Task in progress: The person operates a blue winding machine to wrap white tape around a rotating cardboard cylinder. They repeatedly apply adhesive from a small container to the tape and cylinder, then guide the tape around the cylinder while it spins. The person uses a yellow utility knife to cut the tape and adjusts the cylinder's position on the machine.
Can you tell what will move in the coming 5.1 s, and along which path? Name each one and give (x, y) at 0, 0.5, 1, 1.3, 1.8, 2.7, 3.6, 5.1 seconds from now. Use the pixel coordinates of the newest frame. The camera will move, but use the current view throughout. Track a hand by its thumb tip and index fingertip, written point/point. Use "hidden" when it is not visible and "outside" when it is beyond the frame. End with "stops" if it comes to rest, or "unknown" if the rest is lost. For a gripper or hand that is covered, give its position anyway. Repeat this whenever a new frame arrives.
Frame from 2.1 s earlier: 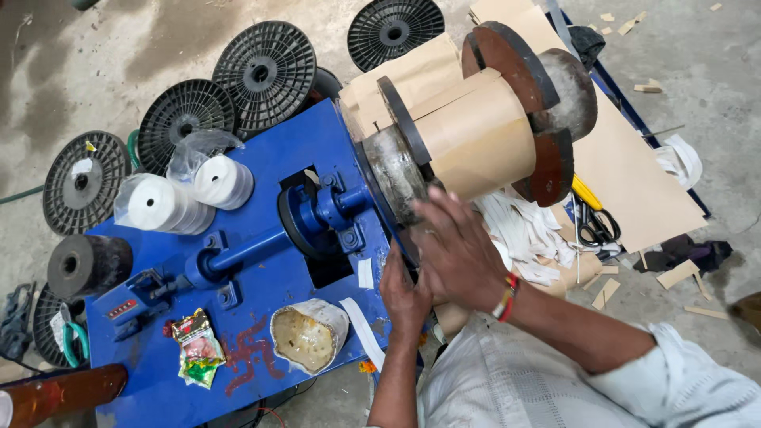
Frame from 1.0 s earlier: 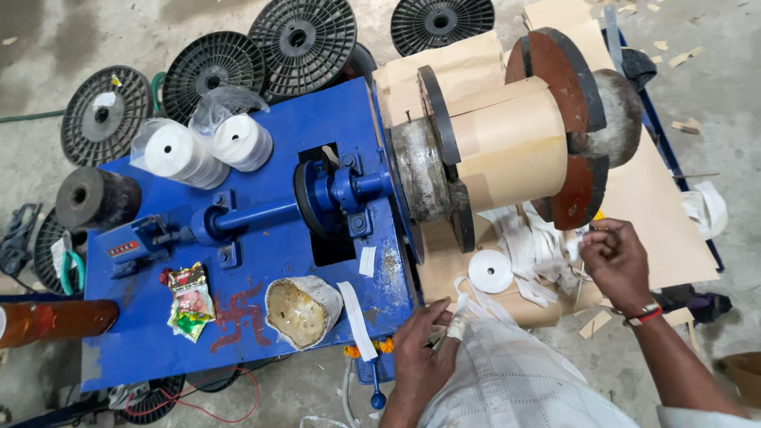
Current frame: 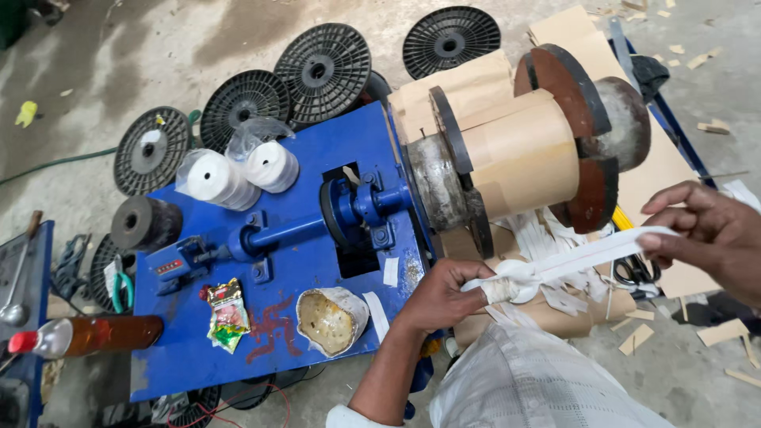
long white tape strip: (568, 262) (566, 217) (567, 178) (569, 167) (564, 157) (546, 160) (539, 157) (539, 157)
off-white cloth thumb wrap: (499, 290) (486, 272) (472, 221) (456, 210) (452, 201) (449, 210) hidden (541, 318)
crumpled white cloth scrap: hidden hidden hidden hidden hidden hidden (594, 297) (498, 325)
left hand: (498, 294)/(503, 290) (489, 274)/(492, 262) (475, 224)/(478, 215) (468, 219)/(469, 207) (466, 209)/(457, 185) (464, 222)/(446, 197) (485, 295)/(487, 273) (455, 314)/(501, 312)
right hand: (647, 240)/(649, 220) (670, 161)/(686, 146) (671, 146)/(701, 120) (649, 143)/(692, 123) (629, 136)/(676, 122) (660, 126)/(698, 111) (606, 282)/(615, 249) (556, 333)/(549, 279)

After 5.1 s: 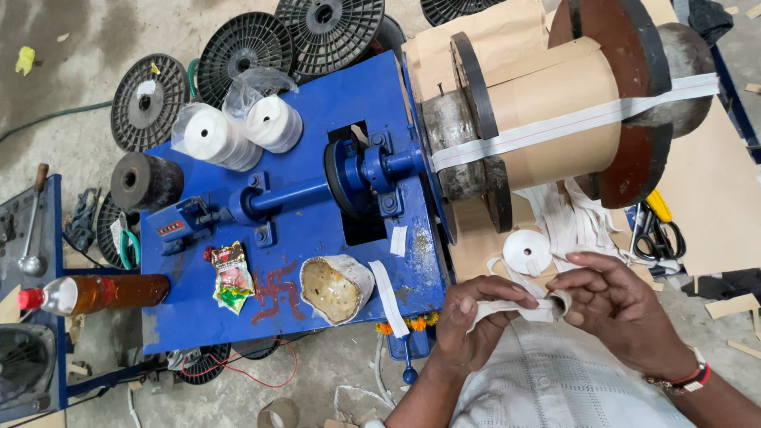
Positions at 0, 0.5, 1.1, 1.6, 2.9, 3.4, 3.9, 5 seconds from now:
off-white cloth thumb wrap: (556, 304) (612, 279) (573, 298) (539, 303) (499, 345) (503, 348) (500, 338) (488, 328)
crumpled white cloth scrap: (509, 309) (439, 331) hidden hidden hidden hidden hidden hidden
left hand: (465, 301)/(514, 298) (406, 295)/(445, 332) (513, 304)/(506, 297) (512, 326)/(512, 311) (496, 344)/(485, 338) (494, 346)/(482, 327) (483, 339)/(453, 282) (471, 330)/(450, 308)
right hand: (570, 316)/(567, 260) (614, 288)/(620, 258) (594, 301)/(587, 257) (560, 315)/(569, 264) (523, 369)/(496, 300) (522, 366)/(494, 306) (510, 344)/(502, 315) (504, 349)/(488, 289)

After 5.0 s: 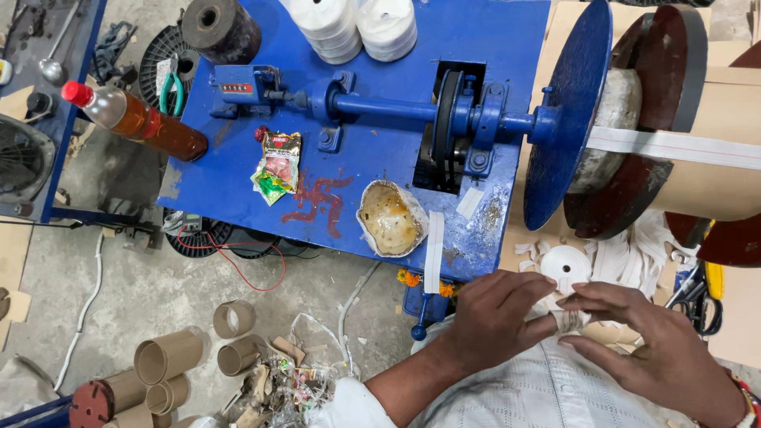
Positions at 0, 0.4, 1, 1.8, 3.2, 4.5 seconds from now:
off-white cloth thumb wrap: (571, 320) (571, 324) (582, 316) (424, 315) (442, 293) (461, 298)
left hand: (554, 315)/(547, 285) (561, 322)/(549, 294) (540, 338)/(539, 312) (441, 324)/(426, 324) (466, 297)/(459, 288) (491, 314)/(467, 296)
right hand: (571, 347)/(579, 284) (572, 352)/(578, 305) (587, 335)/(591, 282) (391, 267)/(398, 216) (483, 337)/(469, 293) (492, 347)/(480, 308)

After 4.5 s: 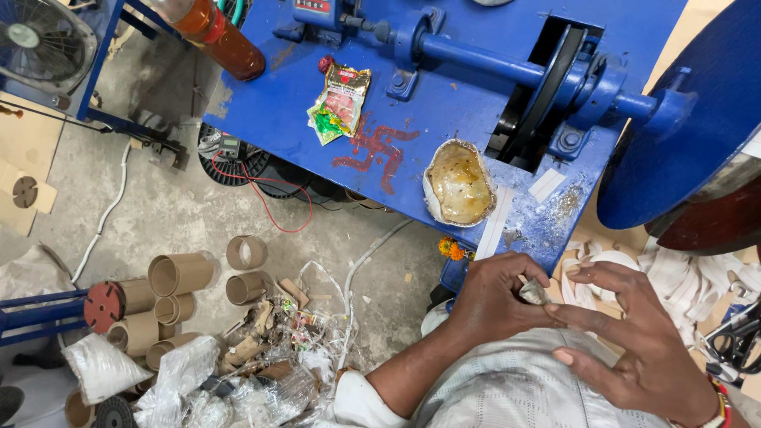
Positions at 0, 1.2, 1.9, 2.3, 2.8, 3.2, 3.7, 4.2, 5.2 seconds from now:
off-white cloth thumb wrap: (534, 292) (574, 294) (593, 304) (581, 313) (585, 309) (576, 319) (563, 327) (588, 341) (660, 383)
left hand: (568, 317)/(541, 292) (563, 269)/(581, 273) (570, 305)/(585, 291) (573, 311)/(573, 304) (576, 310)/(567, 279) (570, 312)/(590, 246) (567, 330)/(567, 273) (576, 334)/(608, 275) (664, 390)/(674, 343)
right hand: (564, 354)/(561, 310) (578, 318)/(620, 274) (613, 327)/(646, 273) (605, 333)/(625, 276) (586, 336)/(615, 266) (566, 320)/(576, 307) (560, 328)/(565, 311) (573, 346)/(568, 334) (648, 399)/(684, 344)

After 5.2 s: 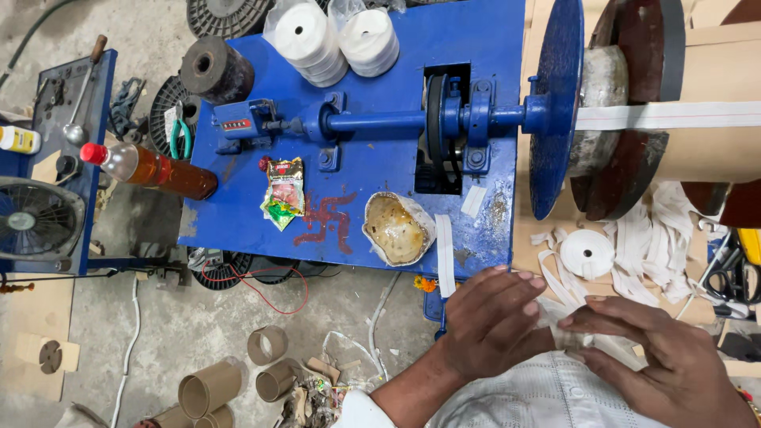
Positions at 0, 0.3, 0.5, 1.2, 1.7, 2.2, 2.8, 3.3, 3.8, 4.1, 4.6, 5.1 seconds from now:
cardboard-wrapped winding cylinder with brown flanges: (716, 107) (716, 107) (716, 107) (716, 107) (613, 196) (706, 132) (700, 111) (683, 128) (687, 125) (668, 125) (656, 120) (643, 123)
off-white cloth thumb wrap: (571, 338) (573, 348) (580, 349) (585, 218) (583, 222) (575, 238) (567, 254) (560, 268) (570, 267) (563, 264) (552, 257) (553, 254)
left hand: (564, 343)/(534, 302) (575, 353)/(551, 308) (576, 341)/(543, 300) (584, 215)/(557, 166) (574, 220)/(572, 183) (564, 267)/(551, 213) (561, 255)/(546, 200) (556, 271)/(545, 213) (563, 267)/(544, 214) (549, 269)/(540, 215) (537, 260)/(530, 205) (543, 252)/(519, 201)
right hand: (588, 356)/(594, 296) (579, 370)/(561, 311) (568, 378)/(559, 295) (676, 256)/(698, 200) (411, 301)/(394, 239) (404, 296)/(407, 241) (420, 278)/(418, 264) (654, 221)/(665, 181) (627, 199)/(646, 148) (684, 178)/(759, 137) (746, 171)/outside outside

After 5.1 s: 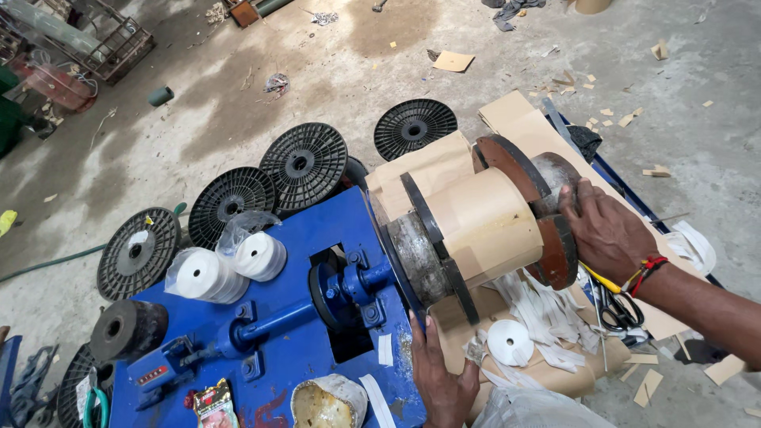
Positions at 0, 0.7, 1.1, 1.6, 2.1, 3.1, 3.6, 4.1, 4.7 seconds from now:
cardboard-wrapped winding cylinder with brown flanges: (485, 226) (495, 220) (498, 219) (499, 223) (491, 210) (497, 213) stops
long white tape strip: hidden hidden hidden hidden hidden (626, 264) (622, 323) (577, 275) (542, 217)
off-white cloth thumb wrap: (476, 352) (481, 363) (477, 359) (475, 371) (485, 377) (506, 391) (599, 363) (497, 349) (456, 270)
left hand: (471, 352)/(428, 319) (479, 361)/(442, 324) (477, 361)/(447, 322) (470, 367)/(448, 335) (471, 357)/(451, 326) (508, 386)/(491, 354) (606, 366)/(613, 347) (502, 347)/(507, 339) (463, 266)/(463, 252)
right hand: (574, 225)/(566, 187) (584, 219)/(571, 190) (456, 297)/(447, 265) (431, 296)/(426, 262) (444, 304)/(436, 280) (641, 272)/(651, 254) (646, 324)/(669, 289) (653, 227)/(685, 187) (605, 186)/(635, 171)

